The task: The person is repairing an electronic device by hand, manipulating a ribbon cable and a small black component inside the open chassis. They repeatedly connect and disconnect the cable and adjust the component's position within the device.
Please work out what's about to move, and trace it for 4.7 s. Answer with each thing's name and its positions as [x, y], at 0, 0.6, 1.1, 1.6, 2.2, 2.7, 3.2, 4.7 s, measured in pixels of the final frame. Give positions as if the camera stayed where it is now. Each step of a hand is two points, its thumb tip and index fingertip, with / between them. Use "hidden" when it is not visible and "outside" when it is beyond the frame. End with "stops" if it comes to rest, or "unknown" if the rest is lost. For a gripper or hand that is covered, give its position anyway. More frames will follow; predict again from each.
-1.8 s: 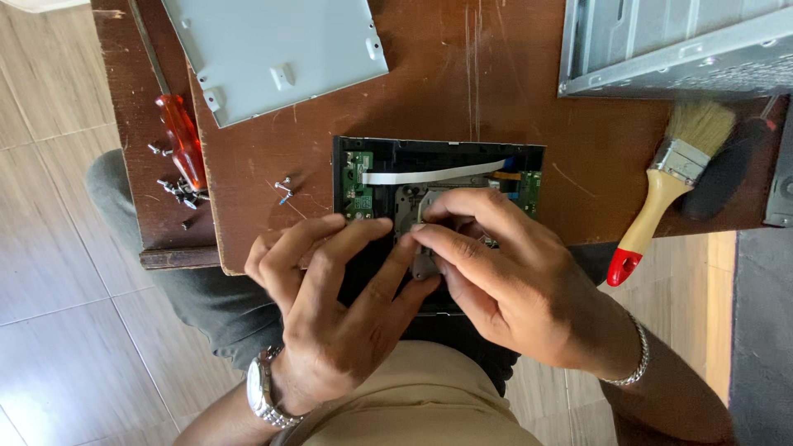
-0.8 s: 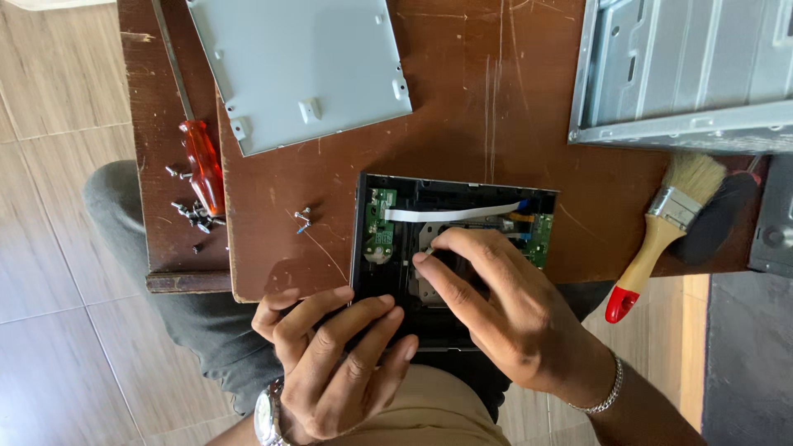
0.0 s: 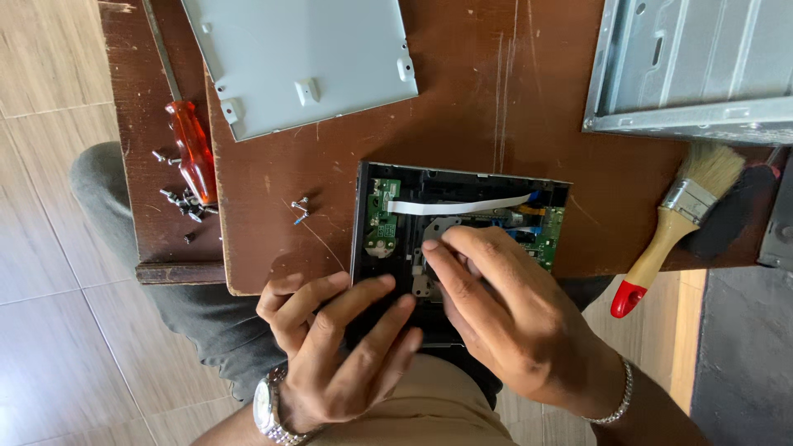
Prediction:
left hand: [414, 331]/[408, 306] [437, 348]/[426, 298] [443, 356]/[427, 299] [445, 356]/[430, 300] [442, 355]/[428, 304] [424, 375]/[422, 295] [435, 352]/[418, 294] [436, 337]/[424, 294]
right hand: [447, 277]/[431, 248] [449, 284]/[421, 249] [456, 280]/[425, 253] [456, 279]/[424, 253] [455, 280]/[425, 248] [453, 279]/[425, 253] [449, 273]/[430, 253] [474, 207]/[467, 211]

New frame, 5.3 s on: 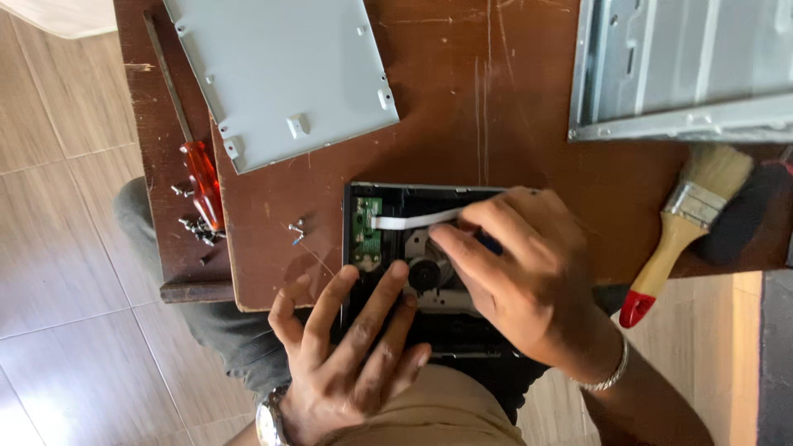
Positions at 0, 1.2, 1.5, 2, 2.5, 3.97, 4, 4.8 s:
open black optical drive chassis: [444, 270] [446, 296] [446, 302] [437, 304] [427, 294] stops
left hand: [427, 347]/[411, 303] [424, 367]/[410, 321] [424, 364]/[411, 322] [422, 368]/[404, 329] [413, 370]/[402, 325] [415, 323]/[414, 291] [416, 324]/[415, 290] [411, 330]/[394, 324]
right hand: [449, 221]/[438, 230] [508, 354]/[477, 342] [456, 323]/[444, 316] [418, 272]/[419, 263] [404, 301]/[402, 280] [436, 326]/[431, 323] [437, 323]/[432, 322] [433, 298]/[408, 296]

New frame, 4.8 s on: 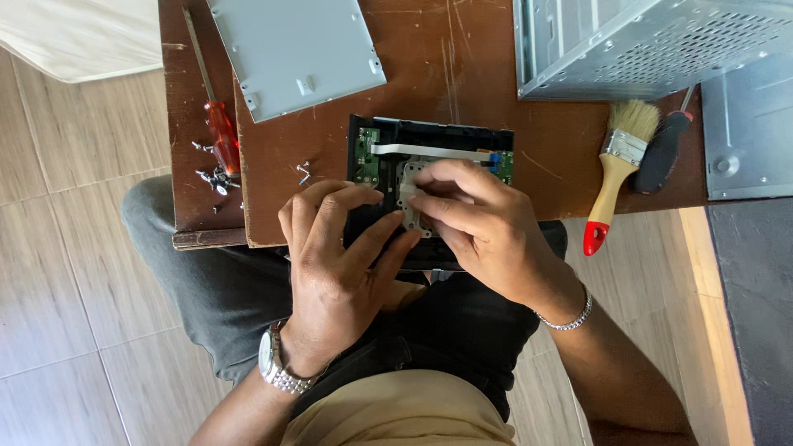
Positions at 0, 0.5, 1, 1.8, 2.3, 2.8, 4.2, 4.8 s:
left hand: [413, 224]/[399, 216] [411, 217]/[400, 211] [407, 221]/[402, 213] [433, 265]/[408, 201] [445, 267]/[405, 193] [460, 264]/[407, 191] [448, 252]/[409, 191] [448, 258]/[411, 191]
right hand: [429, 204]/[408, 197] [430, 203]/[417, 200] [428, 203]/[424, 203] [432, 199]/[414, 198] [432, 201]/[414, 191] [433, 200]/[417, 183] [445, 190]/[422, 162] [446, 185]/[426, 158]

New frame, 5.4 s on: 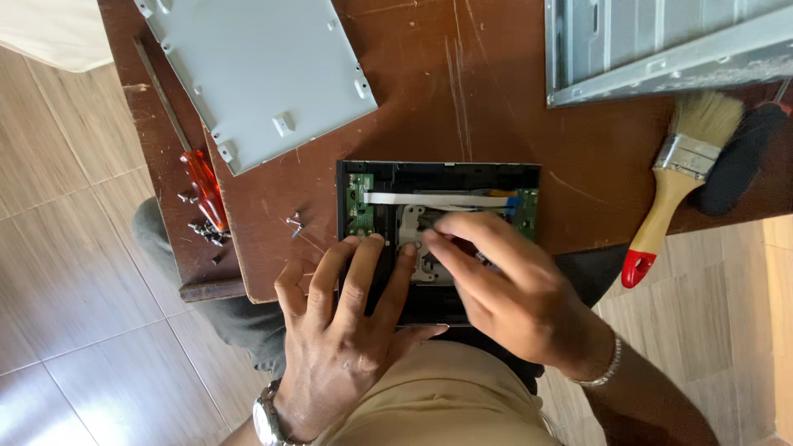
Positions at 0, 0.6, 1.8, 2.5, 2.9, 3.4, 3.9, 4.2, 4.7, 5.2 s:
left hand: [442, 322]/[409, 247] [445, 330]/[407, 255] [423, 313]/[414, 249] [429, 319]/[412, 251] [428, 318]/[409, 251] [422, 318]/[411, 249] [442, 329]/[421, 260] [440, 342]/[422, 251] [446, 318]/[422, 255] [375, 369]/[325, 306]
right hand: [453, 256]/[431, 237] [455, 232]/[438, 234] [437, 221]/[443, 217] [436, 228]/[435, 227] [415, 227]/[432, 229] [432, 251]/[431, 253] [544, 281]/[537, 262] [551, 274]/[542, 250] [557, 283]/[539, 257] [491, 356]/[515, 322]

